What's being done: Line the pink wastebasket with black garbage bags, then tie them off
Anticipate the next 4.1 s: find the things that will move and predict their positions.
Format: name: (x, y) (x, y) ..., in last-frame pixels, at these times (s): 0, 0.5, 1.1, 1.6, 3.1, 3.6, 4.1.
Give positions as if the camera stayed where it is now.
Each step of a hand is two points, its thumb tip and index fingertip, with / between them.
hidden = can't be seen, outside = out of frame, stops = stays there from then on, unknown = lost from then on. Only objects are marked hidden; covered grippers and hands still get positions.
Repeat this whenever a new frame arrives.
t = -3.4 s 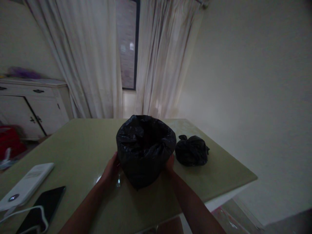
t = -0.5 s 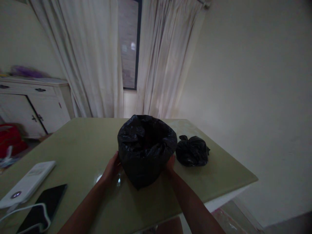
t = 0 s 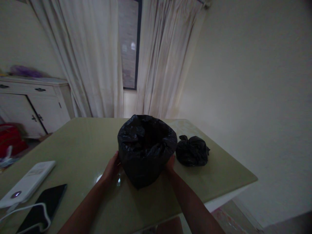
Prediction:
open black garbage bag: (147, 150) (147, 150) (147, 149) (147, 149) (155, 151) (153, 118) (123, 89)
left hand: (119, 151)/(125, 151) (119, 151)/(126, 151) (119, 151)/(126, 151) (120, 151)/(126, 151) (160, 104)/(157, 107) (153, 71)/(154, 79) (112, 69)/(96, 52)

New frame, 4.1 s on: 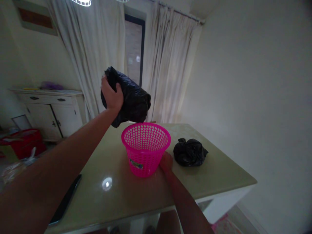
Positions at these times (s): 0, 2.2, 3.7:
tied black garbage bag: (190, 153) (169, 114) (151, 138)
open black garbage bag: (127, 99) (86, 143) (86, 143)
pink plastic wastebasket: (145, 151) (142, 160) (142, 160)
left hand: (120, 84)/(108, 74) (126, 165)/(130, 160) (138, 128)/(138, 129)
right hand: (160, 154)/(160, 155) (178, 92)/(177, 91) (164, 123)/(163, 124)

